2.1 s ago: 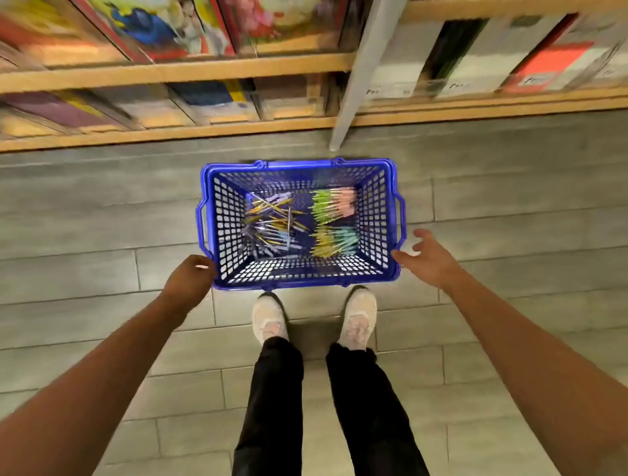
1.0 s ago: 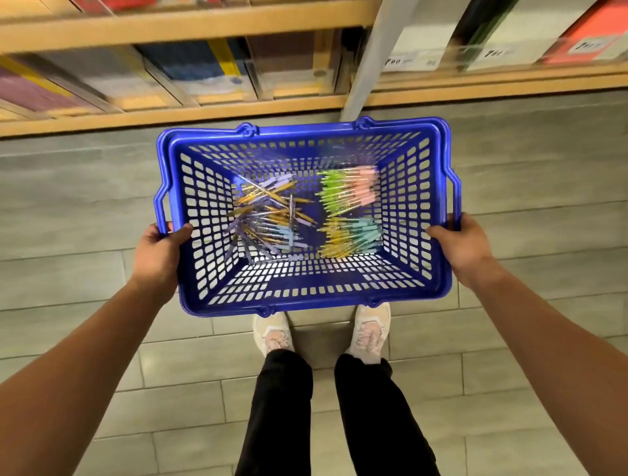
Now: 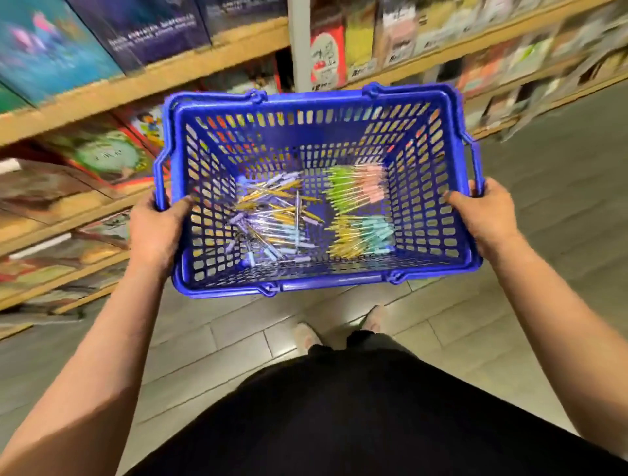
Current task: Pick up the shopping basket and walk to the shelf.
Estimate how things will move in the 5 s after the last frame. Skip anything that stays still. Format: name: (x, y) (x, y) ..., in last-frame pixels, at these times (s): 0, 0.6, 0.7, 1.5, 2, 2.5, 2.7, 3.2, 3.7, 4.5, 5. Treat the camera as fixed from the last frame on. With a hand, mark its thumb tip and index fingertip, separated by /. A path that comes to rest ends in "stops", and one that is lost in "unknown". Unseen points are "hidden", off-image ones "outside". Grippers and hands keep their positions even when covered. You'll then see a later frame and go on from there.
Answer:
blue shopping basket: (319, 196) (498, 213) (545, 219) outside outside outside outside outside outside outside outside
left hand: (197, 198)/(190, 196) (397, 153)/(392, 148) (439, 150)/(435, 142) outside outside outside outside outside outside outside outside
right hand: (448, 196)/(459, 190) outside outside outside outside outside outside outside outside outside outside

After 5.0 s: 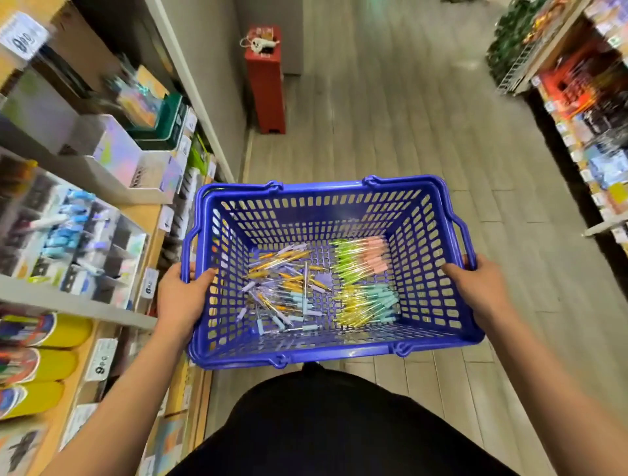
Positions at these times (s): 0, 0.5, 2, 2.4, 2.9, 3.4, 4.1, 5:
blue shopping basket: (329, 274) (294, 187) (252, 227) (246, 246) (251, 271) (252, 279) (247, 284) (247, 285)
left hand: (213, 265)/(205, 267) (195, 196)/(188, 198) (230, 309)/(232, 318) (233, 317)/(233, 326) (241, 324)/(240, 330) (242, 325)/(243, 331) (237, 326)/(238, 333) (232, 328)/(232, 340)
right hand: (440, 261)/(449, 256) (380, 152)/(386, 147) (262, 147)/(261, 143) (256, 179)/(255, 173) (261, 219)/(260, 214) (258, 232)/(258, 229) (252, 239)/(250, 235) (247, 237)/(246, 230)

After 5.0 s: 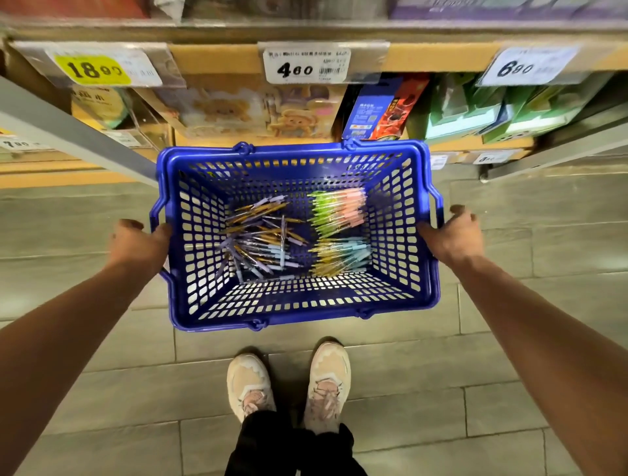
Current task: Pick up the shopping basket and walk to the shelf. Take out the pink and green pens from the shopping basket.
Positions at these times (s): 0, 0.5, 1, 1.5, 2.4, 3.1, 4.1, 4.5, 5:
blue shopping basket: (297, 234) (305, 244) stops
bunch of pink and green pens: (338, 211) (338, 211) (338, 211) (338, 211) (270, 217) (267, 221) (267, 225) (272, 216) (259, 223)
left hand: (169, 224)/(147, 227) (270, 255)/(282, 263) (300, 248)/(305, 255) (291, 221)/(296, 227) (277, 203)/(281, 207) (271, 205)/(276, 208) (268, 211)/(276, 216) (271, 202)/(283, 210) (271, 214)/(268, 217)
right hand: (421, 221)/(441, 212) (346, 260)/(343, 253) (348, 248)/(343, 238) (339, 201)/(333, 199) (317, 224)/(317, 220) (294, 209)/(296, 209) (332, 215)/(330, 220) (272, 222)/(273, 218) (340, 220)/(332, 218)

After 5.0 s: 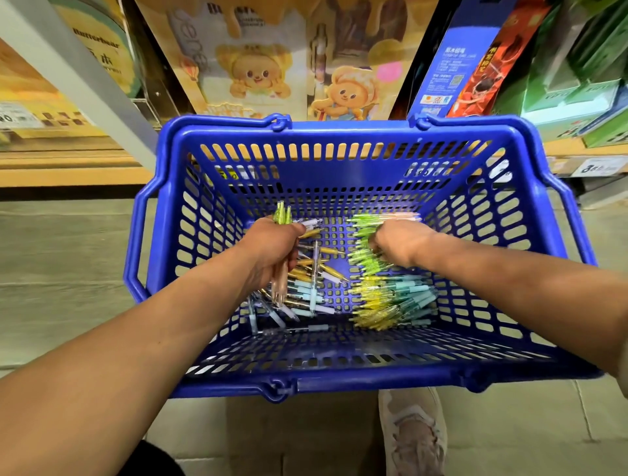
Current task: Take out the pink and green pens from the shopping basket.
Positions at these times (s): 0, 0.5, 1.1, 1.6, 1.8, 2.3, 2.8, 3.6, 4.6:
bunch of pink and green pens: (282, 253) (287, 254) (293, 249) (289, 250) (288, 251) (290, 249) (295, 246) (291, 246) (290, 237)
left hand: (301, 227)/(296, 233) (301, 227)/(306, 233) (304, 215)/(307, 227) (309, 225)/(308, 233) (311, 226)/(311, 234) (308, 218)/(306, 222) (309, 209)/(295, 217) (311, 218)/(311, 225) (300, 207)/(293, 214)
right hand: (389, 248)/(376, 248) (383, 247)/(383, 243) (310, 239)/(310, 240) (399, 250)/(386, 251) (401, 250)/(381, 246) (354, 229)/(356, 228) (300, 227)/(302, 226) (394, 254)/(391, 253) (319, 218)/(316, 222)

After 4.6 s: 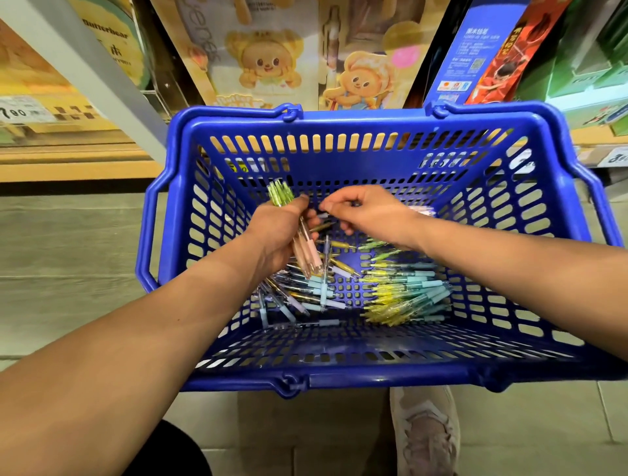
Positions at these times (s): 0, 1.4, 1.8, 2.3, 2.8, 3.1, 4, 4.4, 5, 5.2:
bunch of pink and green pens: (298, 231) (292, 228) (289, 232) (294, 234) (302, 230) (309, 234) (306, 232) (338, 222) (369, 249) hidden
pink and green pen: hidden hidden hidden hidden hidden hidden hidden (383, 219) (429, 221) hidden
left hand: (309, 200)/(301, 207) (305, 194)/(308, 203) (314, 206)/(308, 213) (312, 211)/(317, 217) (318, 205)/(320, 212) (331, 211)/(328, 224) (333, 207)/(327, 213) (364, 194)/(360, 203) (398, 142)/(410, 184) unknown
right hand: (328, 212)/(325, 215) (315, 202)/(304, 195) (398, 245)/(384, 237) (409, 243)/(395, 238) (346, 243)/(344, 237) (323, 235)/(319, 228) (409, 228)/(390, 223) (376, 213)/(372, 205) (427, 191)/(431, 187) unknown

